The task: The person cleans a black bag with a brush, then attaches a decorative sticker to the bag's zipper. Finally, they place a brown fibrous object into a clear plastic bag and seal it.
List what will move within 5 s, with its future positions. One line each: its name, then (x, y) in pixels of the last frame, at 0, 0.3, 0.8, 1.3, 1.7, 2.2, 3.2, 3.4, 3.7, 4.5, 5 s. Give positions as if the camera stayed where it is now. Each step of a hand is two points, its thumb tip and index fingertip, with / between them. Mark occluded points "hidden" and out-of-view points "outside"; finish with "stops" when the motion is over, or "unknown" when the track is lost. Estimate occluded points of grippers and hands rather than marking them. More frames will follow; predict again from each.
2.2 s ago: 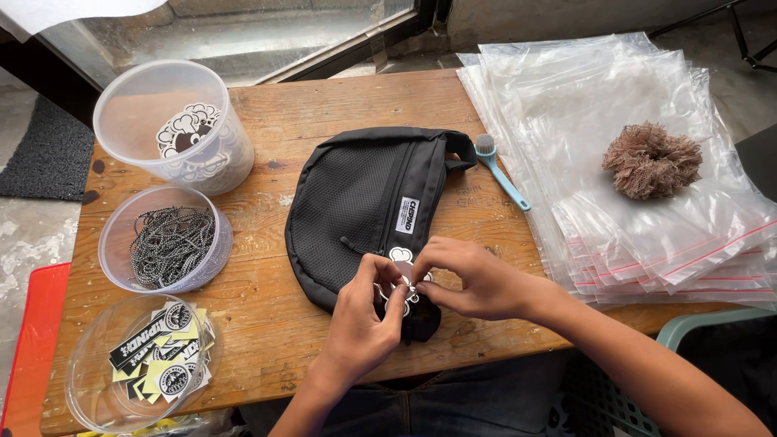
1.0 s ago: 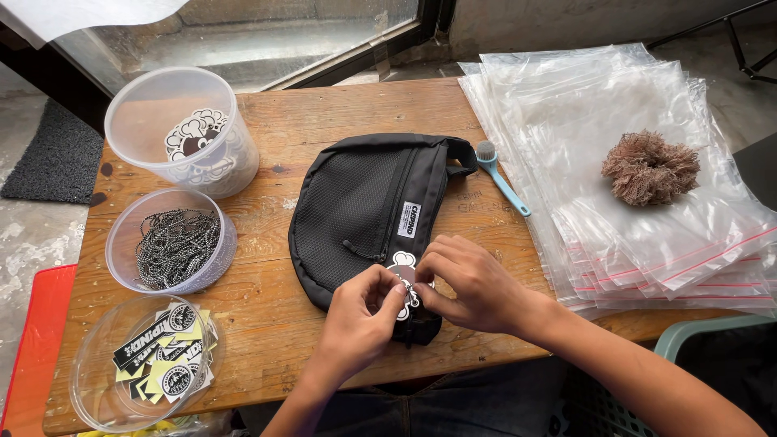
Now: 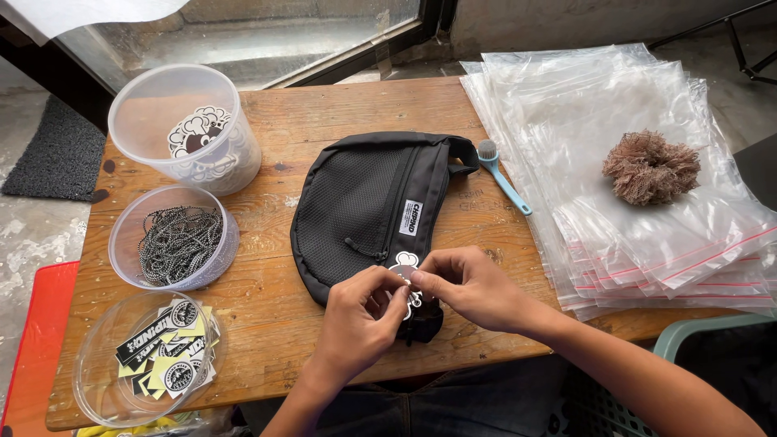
skull-and-crossbones tag with chain: (406, 284) (404, 284) (389, 292) (396, 285) (395, 286) (394, 285) (398, 265) (397, 267) (401, 268) stops
left hand: (407, 288)/(404, 299) (399, 289)/(397, 295) (385, 288)/(385, 301) (395, 295)/(393, 296) (397, 299)/(392, 303) (390, 277)/(396, 283) (398, 246)/(403, 253) (399, 252)/(403, 258) (395, 265)/(395, 271) (400, 266)/(405, 267) (399, 272)/(399, 272)
right hand: (410, 279)/(419, 293) (405, 290)/(407, 289) (384, 292)/(385, 294) (403, 297)/(408, 297) (402, 301)/(407, 299) (400, 280)/(401, 275) (405, 247)/(407, 253) (406, 251)/(407, 258) (417, 260)/(416, 264) (416, 264)/(409, 267) (418, 277)/(422, 265)

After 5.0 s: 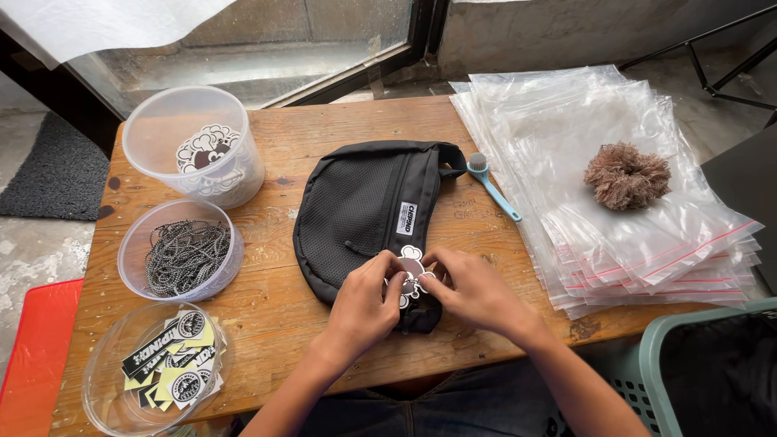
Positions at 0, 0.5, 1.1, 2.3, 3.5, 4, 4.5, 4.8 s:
black sling bag: (370, 223) (370, 223) (370, 223) (438, 203) outside outside outside outside
skull-and-crossbones tag with chain: (409, 274) (400, 279) (386, 256) (393, 244) (776, 397) (702, 427) (685, 424) (685, 424)
left hand: (403, 274)/(403, 275) (402, 271)/(404, 272) (384, 267)/(386, 257) (356, 274)/(335, 263) (755, 352)/outside (722, 401)/(729, 385) (607, 273)/(613, 259) (599, 257)/(610, 233)
right hand: (422, 278)/(425, 268) (414, 278)/(417, 273) (417, 262)/(415, 255) (507, 197)/(535, 173) outside outside (744, 339)/(764, 326) (641, 211)/(652, 159)

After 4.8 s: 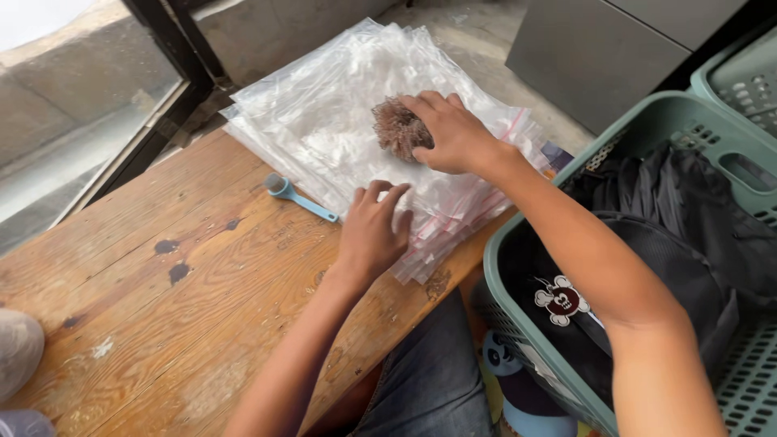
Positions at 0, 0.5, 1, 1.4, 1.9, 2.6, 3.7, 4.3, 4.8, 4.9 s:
brown fibrous bundle: (404, 126) (407, 98) (501, 35) (398, 127) (307, 166) (243, 226) (222, 411) (168, 327) (135, 236) (150, 205)
clear plastic zip bag: hidden (364, 147) (382, 149) (183, 224) (251, 297) (256, 288) (228, 296) stops
left hand: (409, 215)/(407, 189) (413, 186)/(416, 184) (312, 132)/(299, 142) outside (85, 290)/(96, 290) (93, 275)/(77, 295) outside outside/(220, 429) outside/(216, 430) outside/(215, 431)
right hand: (421, 155)/(406, 104) (409, 110)/(415, 93) (483, 62)/outside (338, 166)/(325, 115) (237, 192)/(261, 168) (200, 275)/(206, 238) outside/(171, 431) (112, 349)/(110, 346) (86, 251)/(90, 242) (84, 223)/(89, 216)

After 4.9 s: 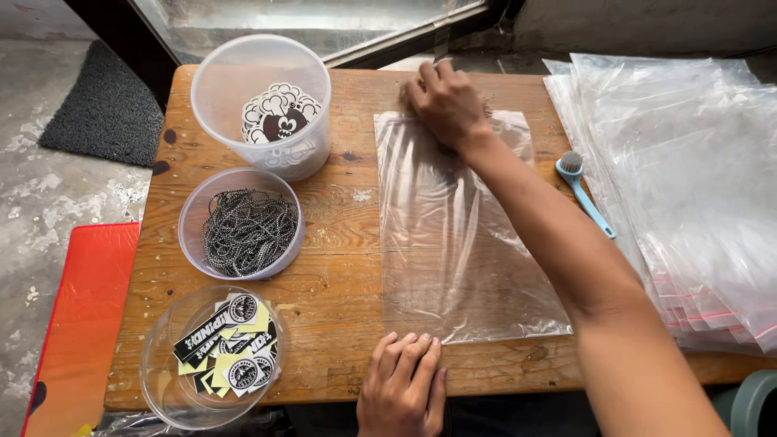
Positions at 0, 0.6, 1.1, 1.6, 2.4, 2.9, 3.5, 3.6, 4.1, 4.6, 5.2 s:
brown fibrous bundle: (435, 103) (402, 290) (418, 323) (454, 189) (457, 304) (463, 314) stops
left hand: (444, 369)/(441, 344) (447, 370)/(444, 344) (442, 371)/(440, 357) (445, 367)/(443, 347) (453, 376)/(451, 359) (473, 360)/(455, 353) (467, 345)/(452, 345) (467, 349)/(454, 348) (468, 355)/(459, 358) stops
right hand: (410, 90)/(418, 87) (403, 319)/(407, 283) (425, 330)/(423, 310) (449, 211)/(455, 188) (474, 310)/(466, 296) (467, 340)/(467, 316) stops

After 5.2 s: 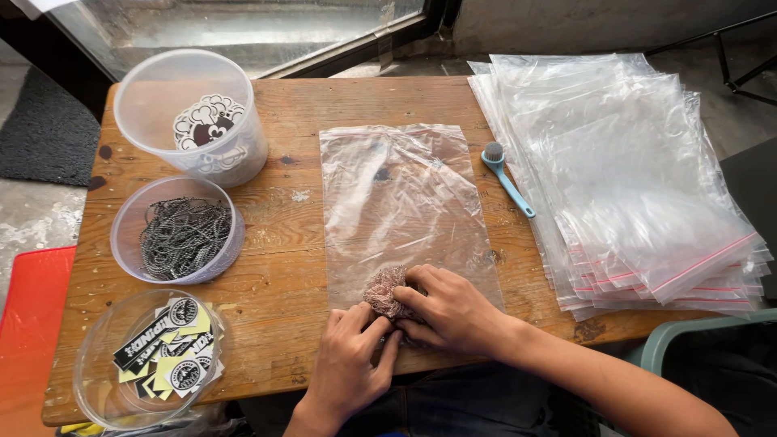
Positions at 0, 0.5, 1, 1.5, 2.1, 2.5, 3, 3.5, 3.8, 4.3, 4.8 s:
brown fibrous bundle: (391, 294) (390, 293) (393, 296) (415, 264) (487, 211) (462, 290) (406, 272) (420, 145) (431, 106) (315, 261) (340, 114)
right hand: (399, 320)/(396, 295) (398, 321)/(396, 296) (399, 320)/(397, 297) (424, 287)/(421, 267) (485, 229)/(490, 213) (464, 302)/(458, 280) (429, 283)/(416, 264) (425, 152)/(421, 140) (438, 111)/(426, 97) (340, 257)/(319, 250) (348, 117)/(333, 100)

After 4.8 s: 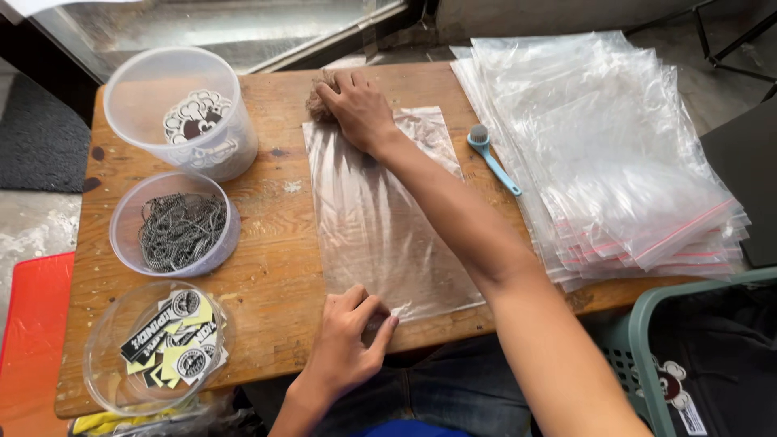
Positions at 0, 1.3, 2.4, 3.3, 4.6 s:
brown fibrous bundle: (328, 103) (336, 212) (389, 394) (532, 216) (444, 245)
clear plastic zip bag: (393, 212) (393, 212) (393, 212) (411, 234) (374, 200)
left hand: (393, 321)/(386, 322) (356, 138)/(326, 146) (354, 181)/(334, 154) (457, 286)/(462, 274) (365, 275)/(399, 291)
right hand: (336, 105)/(321, 89) (338, 212)/(343, 199) (420, 394)/(408, 376) (563, 202)/(549, 186) (449, 247)/(444, 229)

